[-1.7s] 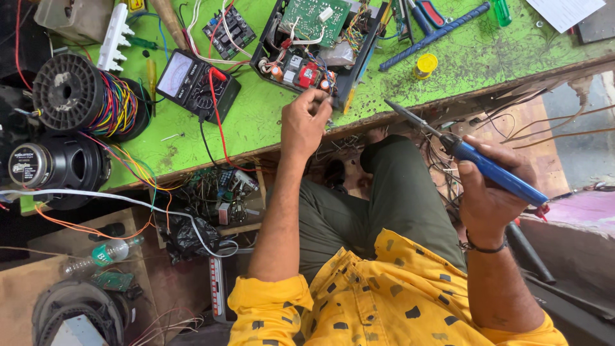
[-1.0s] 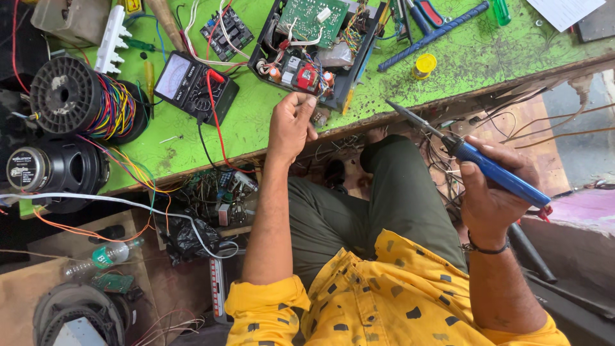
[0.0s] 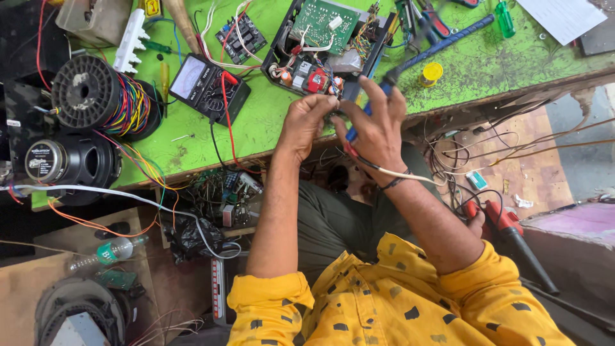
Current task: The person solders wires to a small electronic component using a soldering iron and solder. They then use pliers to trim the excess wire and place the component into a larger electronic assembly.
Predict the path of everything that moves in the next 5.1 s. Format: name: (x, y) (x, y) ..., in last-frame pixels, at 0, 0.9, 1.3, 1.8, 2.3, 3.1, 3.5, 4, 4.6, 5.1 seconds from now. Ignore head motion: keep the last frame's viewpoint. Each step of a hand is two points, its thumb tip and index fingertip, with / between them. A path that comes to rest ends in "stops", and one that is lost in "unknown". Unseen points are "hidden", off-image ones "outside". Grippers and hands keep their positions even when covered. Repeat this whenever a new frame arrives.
blue-handled soldering iron: (386, 86) (375, 80) (374, 79) (372, 78) (372, 79) (358, 53) (368, 64) (369, 66) (391, 62) (407, 63)
bunch of thin blue and dark wires: (334, 91) (327, 90) (326, 88) (326, 89) (327, 89) (316, 74) (319, 83) (325, 86) (322, 84) (321, 82)
left hand: (331, 100)/(335, 105) (324, 101)/(325, 98) (326, 105)/(321, 87) (324, 97)/(330, 84) (326, 99)/(330, 81) (322, 97)/(323, 82) (321, 99)/(324, 91) stops
right hand: (341, 123)/(344, 108) (341, 113)/(342, 105) (337, 115)/(337, 107) (342, 115)/(342, 104) (342, 115)/(340, 104) (330, 97)/(330, 85) (331, 104)/(333, 88) (334, 102)/(336, 92) (354, 97)/(355, 83) (367, 106)/(369, 98)

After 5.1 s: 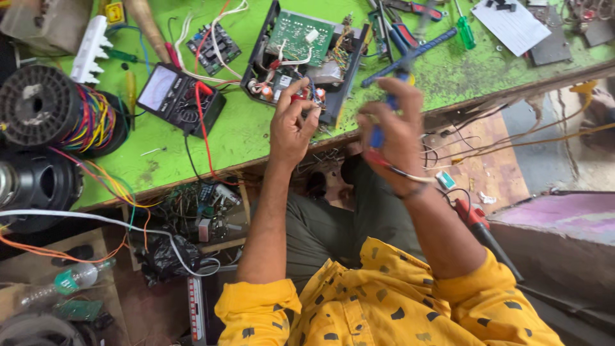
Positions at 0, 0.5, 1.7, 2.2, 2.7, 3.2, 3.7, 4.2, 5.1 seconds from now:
blue-handled cutting pliers: hidden hidden hidden hidden outside (341, 159) (329, 151) (327, 153) (324, 153)
bunch of thin blue and dark wires: (313, 94) (319, 95) (322, 87) (325, 70) (314, 73) (314, 107) stops
left hand: (319, 109)/(316, 105) (325, 111)/(323, 106) (323, 100)/(327, 94) (327, 87)/(332, 86) (322, 95)/(322, 96) (321, 126)/(320, 121) (318, 129)/(318, 123) stops
right hand: (363, 117)/(365, 110) outside (509, 13)/(518, 4) unknown

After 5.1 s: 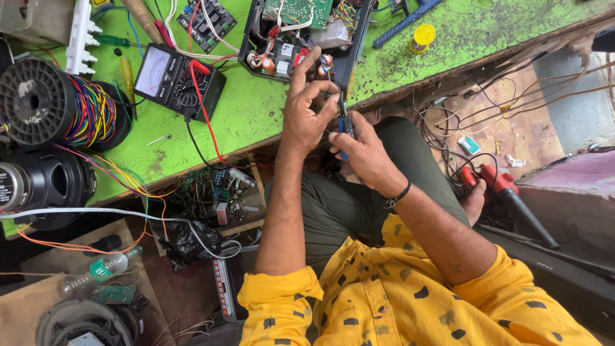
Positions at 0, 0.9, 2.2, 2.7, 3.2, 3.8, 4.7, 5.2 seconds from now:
blue-handled cutting pliers: (345, 125) (373, 132) (343, 123) (342, 122) (343, 123) (343, 124) (344, 124) (383, 133)
left hand: (335, 99)/(336, 89) (336, 94)/(333, 70) (333, 96)/(334, 88) (330, 98)/(331, 90) (333, 97)/(332, 89) (332, 98)/(332, 91) (334, 95)/(333, 88) (323, 80)/(321, 78)
right hand: (332, 135)/(334, 124) (362, 141)/(361, 129) (333, 131)/(332, 125) (330, 130)/(332, 127) (329, 130)/(332, 124) (329, 132)/(331, 122) (331, 130)/(333, 126) (369, 143)/(369, 129)

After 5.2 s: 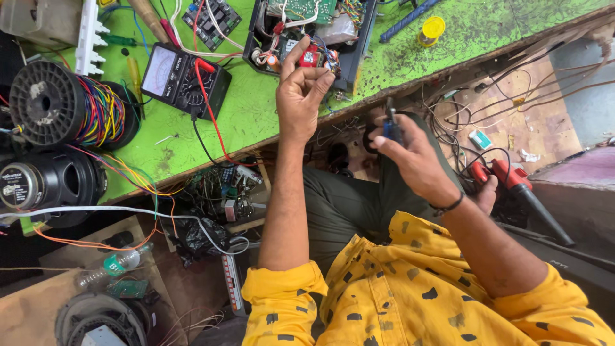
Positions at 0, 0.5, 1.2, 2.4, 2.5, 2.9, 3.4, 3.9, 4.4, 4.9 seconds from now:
blue-handled soldering iron: hidden hidden hidden hidden hidden hidden outside outside (435, 113) (422, 105)
blue-handled cutting pliers: (392, 129) (427, 85) (498, 39) (500, 12) stops
bunch of thin blue and dark wires: (330, 61) (332, 58) (334, 59) (344, 53) stops
left hand: (330, 76)/(329, 74) (328, 68)/(331, 71) (331, 71)/(332, 73) (370, 106)/(340, 81) (368, 96)/(340, 79) (347, 93)/(338, 84) (350, 94)/(340, 81) (345, 93)/(336, 81) (343, 95)/(334, 82) (341, 96)/(333, 84)
right hand: (378, 139)/(378, 125) (412, 100)/(435, 58) (475, 37)/(501, 17) outside outside outside outside outside (450, 122)/(462, 113) (434, 112)/(445, 103)

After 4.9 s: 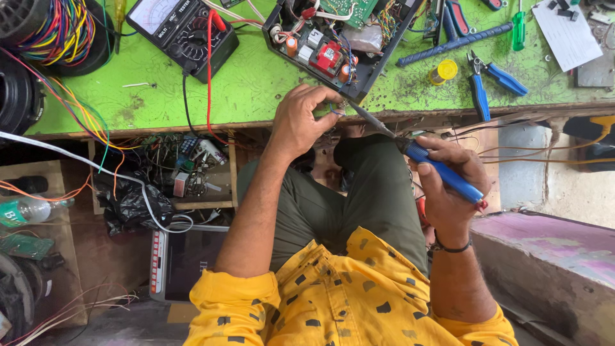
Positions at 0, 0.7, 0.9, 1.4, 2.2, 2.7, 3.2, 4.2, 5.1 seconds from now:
blue-handled soldering iron: (414, 151) (416, 146) (417, 146) (429, 162) outside outside hidden hidden hidden
small metal potentiometer: (337, 111) (336, 110) (336, 111) (331, 113) (157, 107) (164, 105) stops
bunch of thin blue and dark wires: (351, 68) (351, 68) (351, 68) (351, 68) (351, 68) (351, 68) (344, 76) (342, 79) (343, 65)
left hand: (339, 115)/(335, 102) (337, 114)/(333, 101) (336, 115)/(332, 102) (334, 122)/(330, 104) (167, 114)/(148, 99) (156, 129)/(130, 120) (348, 98)/(341, 93) (349, 110)/(363, 94) (357, 93)/(359, 82)
right hand: (422, 162)/(434, 156) (430, 152)/(438, 149) (432, 150)/(437, 148) (447, 169)/(452, 170) outside outside unknown

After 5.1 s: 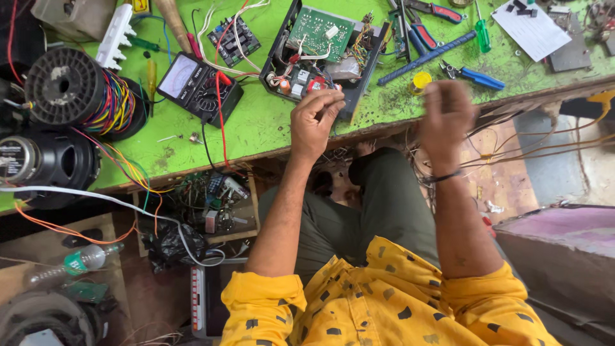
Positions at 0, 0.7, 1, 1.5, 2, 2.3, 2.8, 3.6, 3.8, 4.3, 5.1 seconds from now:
blue-handled cutting pliers: (465, 79) (457, 76) (466, 80) (399, 143) (334, 149) (333, 149) (332, 149) (332, 148) (331, 150) (344, 154) (340, 129)
bunch of thin blue and dark wires: (333, 85) (334, 92) (332, 92) (334, 89) (327, 101) (323, 102) (322, 102) (321, 101) (321, 101) (322, 102) (322, 96)
left hand: (343, 103)/(342, 94) (334, 114)/(332, 106) (335, 116)/(332, 112) (334, 116)/(333, 111) (325, 122)/(325, 115) (321, 124)/(321, 116) (320, 125)/(321, 118) (320, 125)/(322, 118) (320, 123)/(322, 115) (323, 123)/(324, 117) (319, 113)/(322, 106)
right hand: (432, 85)/(432, 91) (447, 93)/(479, 70) (459, 92)/(488, 64) (391, 153)/(388, 138) (323, 160)/(322, 153) (319, 158)/(319, 152) (321, 155)/(320, 154) (320, 155)/(322, 157) (318, 156)/(324, 160) (330, 165)/(343, 151) (327, 144)/(341, 114)

